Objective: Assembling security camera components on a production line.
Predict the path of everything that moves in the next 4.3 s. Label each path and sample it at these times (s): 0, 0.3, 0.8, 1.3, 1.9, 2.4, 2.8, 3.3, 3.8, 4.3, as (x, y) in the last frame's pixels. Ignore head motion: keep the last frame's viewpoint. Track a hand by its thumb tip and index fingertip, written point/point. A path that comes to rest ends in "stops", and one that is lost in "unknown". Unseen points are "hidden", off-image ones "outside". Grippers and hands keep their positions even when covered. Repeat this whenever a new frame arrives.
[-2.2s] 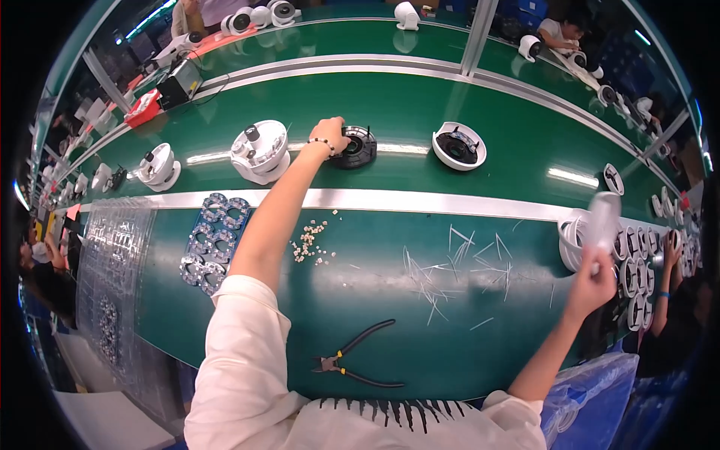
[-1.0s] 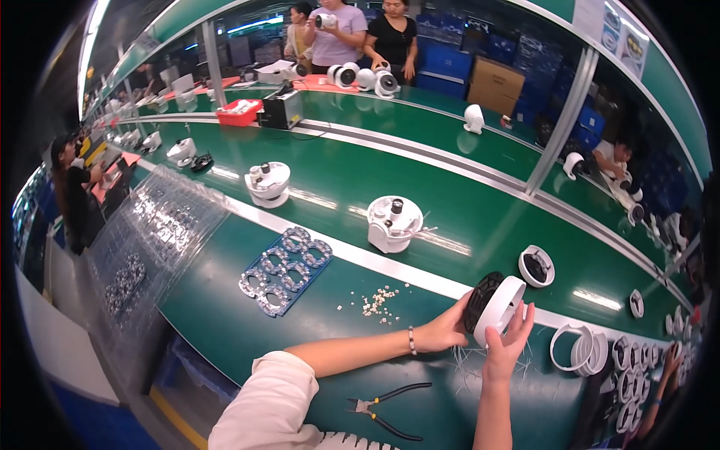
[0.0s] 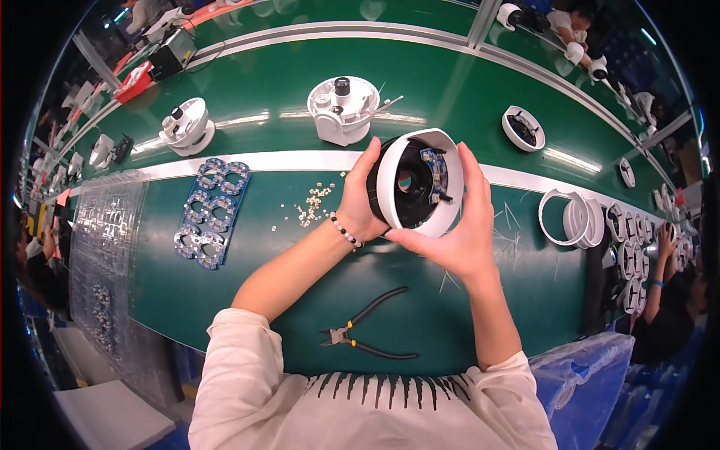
black disc with circuit board: (412, 180) (403, 174) (401, 185) (390, 166) (322, 102) (402, 101) stops
white plastic ring: (421, 183) (419, 181) (403, 187) (392, 163) (326, 104) (404, 101) stops
black and yellow cutting pliers: (362, 331) (362, 331) (362, 331) (362, 331) (362, 331) (394, 306) (500, 181) (508, 142) (519, 140) (513, 112)
left hand: (373, 137)/(422, 142) (369, 134)/(419, 135) (356, 130)/(429, 138) (386, 165)/(415, 136) (298, 90)/(318, 88) (349, 75)/(330, 55) (474, 103)/(465, 96) (485, 103)/(481, 102) (501, 109)/(496, 109) (427, 148)/(447, 141)
right hand: (394, 234)/(464, 146) (401, 235)/(469, 138) (376, 246)/(454, 128) (357, 213)/(438, 119) (400, 351)/(366, 293) (428, 304)/(409, 282) (501, 207)/(514, 186) (513, 169)/(529, 149) (520, 160)/(534, 150) (518, 140)/(533, 115)

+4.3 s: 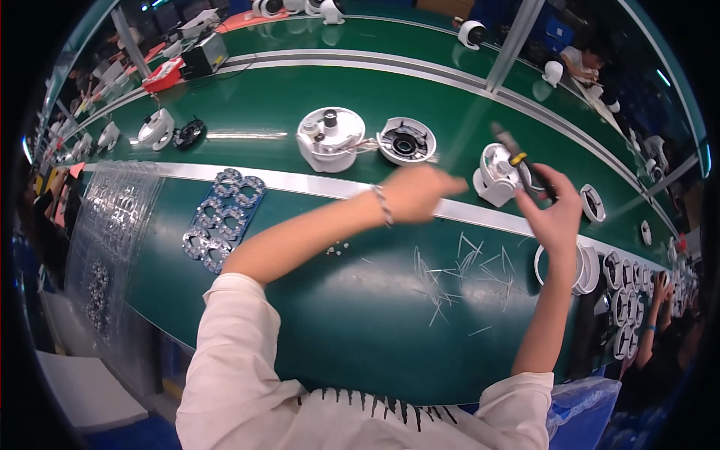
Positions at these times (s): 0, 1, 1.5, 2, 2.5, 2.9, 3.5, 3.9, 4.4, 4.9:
black and yellow cutting pliers: (521, 164) (413, 156) (514, 140) (472, 200) (477, 243) (471, 257) (473, 276) (441, 267) (413, 212) (462, 235)
black disc with circuit board: (190, 134) (190, 134) (190, 134) (217, 134) (228, 136) (196, 166) (171, 189) stops
white camera body with wires: (156, 129) (156, 129) (156, 129) (156, 129) (156, 129) (156, 129) (194, 127) (234, 114) (324, 196) (358, 187)
left hand: (437, 191)/(456, 186) (379, 134)/(380, 135) (421, 221)/(442, 180) (235, 146)/(235, 130) (238, 152)/(232, 144) (205, 175)/(201, 171) (206, 129)/(211, 127) (240, 141)/(236, 117) (305, 220)/(312, 152) (332, 214)/(336, 145)
right hand: (523, 190)/(539, 167) (427, 177)/(435, 153) (509, 166)/(527, 140) (480, 236)/(498, 194) (479, 268)/(497, 228) (474, 280)/(487, 245) (468, 303)/(488, 267) (445, 295)/(460, 255) (432, 237)/(447, 198) (463, 258)/(487, 228)

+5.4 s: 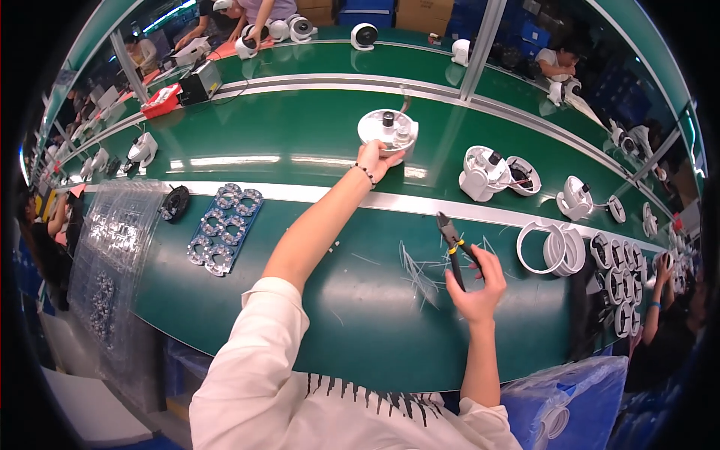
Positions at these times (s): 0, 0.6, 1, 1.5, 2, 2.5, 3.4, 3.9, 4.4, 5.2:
black and yellow cutting pliers: (460, 251) (463, 249) (479, 237) (491, 225) (503, 219) (502, 225) (433, 242) (417, 272) stops
white camera body with wires: (388, 133) (462, 163) stops
left hand: (385, 145)/(387, 140) (326, 318)/(333, 297) (359, 272)/(356, 267) (396, 246)/(391, 244) (404, 290)/(401, 279) (434, 266)/(430, 263) (242, 258)/(240, 254) (234, 230)/(229, 229) (232, 230)/(229, 231) (246, 233)/(241, 232)
right hand: (452, 272)/(474, 245) (455, 272)/(478, 245) (468, 259)/(493, 237) (479, 243)/(501, 228) (489, 237)/(511, 225) (489, 240)/(512, 227) (433, 258)/(448, 236) (416, 290)/(425, 261) stops

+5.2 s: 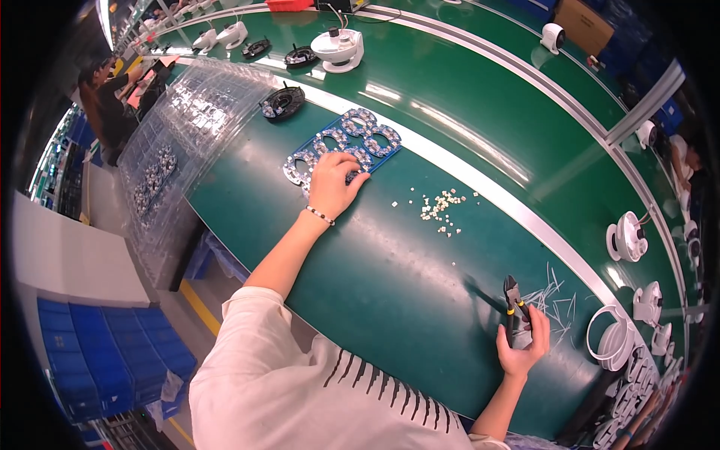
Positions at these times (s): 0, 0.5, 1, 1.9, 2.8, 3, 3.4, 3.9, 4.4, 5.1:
blue panel of ring circuit boards: (341, 155) (341, 155) (341, 155) (341, 155) (341, 155) (341, 155) (341, 155) (341, 155) (341, 155) (356, 155)
left hand: (361, 173)/(356, 169) (358, 169)/(355, 169) (357, 162)/(363, 155) (344, 148)/(340, 148) (360, 152)/(354, 146) (359, 151)/(358, 132) (332, 142)/(327, 142) (335, 144)/(331, 143) (368, 159)/(368, 150) (344, 135)/(343, 133)

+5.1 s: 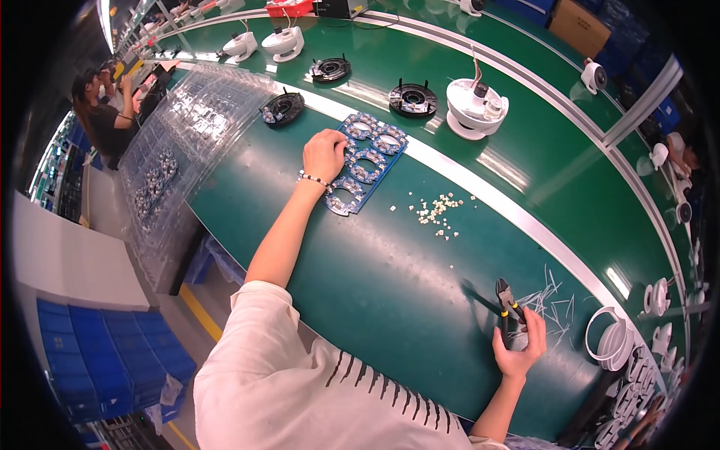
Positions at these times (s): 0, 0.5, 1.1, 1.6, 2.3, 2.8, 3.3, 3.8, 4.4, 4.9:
black and yellow cutting pliers: (511, 313) (513, 311) (513, 312) (514, 313) (517, 315) (509, 316) (627, 208) (591, 158) (604, 171) (602, 234)
black disc with circuit board: (413, 100) (413, 100) (413, 100) (413, 100) (413, 100) (413, 100) (413, 100) (413, 100) (413, 100) (555, 193)
blue panel of ring circuit boards: (354, 162) (352, 169) (349, 172) (351, 172) stops
left hand: (342, 142)/(342, 141) (340, 145)/(340, 143) (382, 176)/(393, 156) (330, 147)/(325, 147) (335, 149)/(331, 146) (321, 146)/(318, 147) (496, 207)/(505, 211) (556, 145)/(556, 145) (574, 150)/(575, 151) (533, 178)/(533, 153)
right hand: (501, 330)/(526, 307) (504, 328)/(528, 306) (503, 329)/(528, 307) (504, 330)/(528, 308) (507, 331)/(532, 309) (500, 332)/(527, 313) (629, 242)/(647, 210) (610, 177)/(600, 151) (620, 189)/(619, 175) (601, 273)/(617, 234)

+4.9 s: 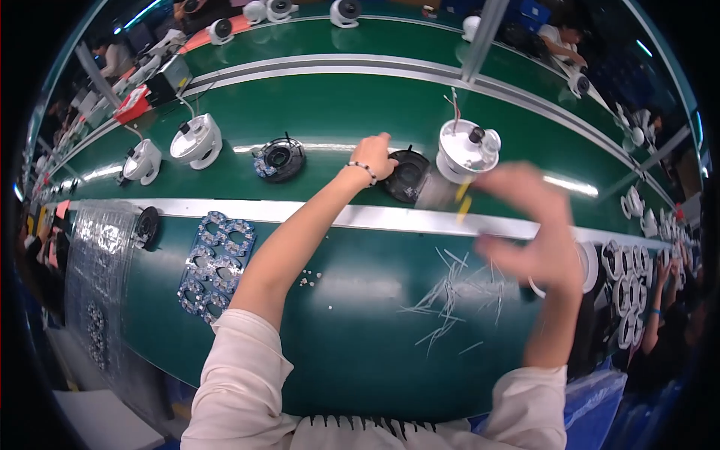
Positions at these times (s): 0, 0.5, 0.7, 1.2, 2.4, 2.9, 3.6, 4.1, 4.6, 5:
black and yellow cutting pliers: (464, 197) (362, 370) stops
black disc with circuit board: (405, 175) (389, 212) (375, 215) (390, 225) (375, 286) (364, 293) (483, 186) (491, 184) stops
white plastic ring: (556, 270) (556, 270) (553, 269) (516, 301) (368, 296) (359, 299) (485, 188) (493, 185) stops
black disc with circuit board: (279, 159) (279, 159) (279, 159) (279, 159) (279, 159) (279, 159) (279, 159) (404, 155) (386, 200) (331, 239)
white plastic ring: hidden (572, 263) (572, 263) (572, 263) (572, 263) (572, 263) (571, 262) (565, 253) (365, 346) (423, 290)
left hand: (395, 165)/(385, 141) (371, 206)/(384, 199) (349, 212)/(364, 204) (364, 233)/(372, 205) (361, 227)/(399, 237) (343, 227)/(400, 241) (459, 145)/(466, 154) (396, 148)/(389, 129) (384, 184)/(383, 169) (321, 225)/(332, 206)
right hand: (491, 237)/(484, 185) (369, 392)/(383, 356) (536, 270)/(551, 264) (496, 324)/(500, 322) (360, 315)/(435, 239) (359, 319)/(416, 239) (561, 260)/(572, 255) (556, 281)/(556, 277) (357, 384)/(361, 324) (377, 330)/(468, 249)

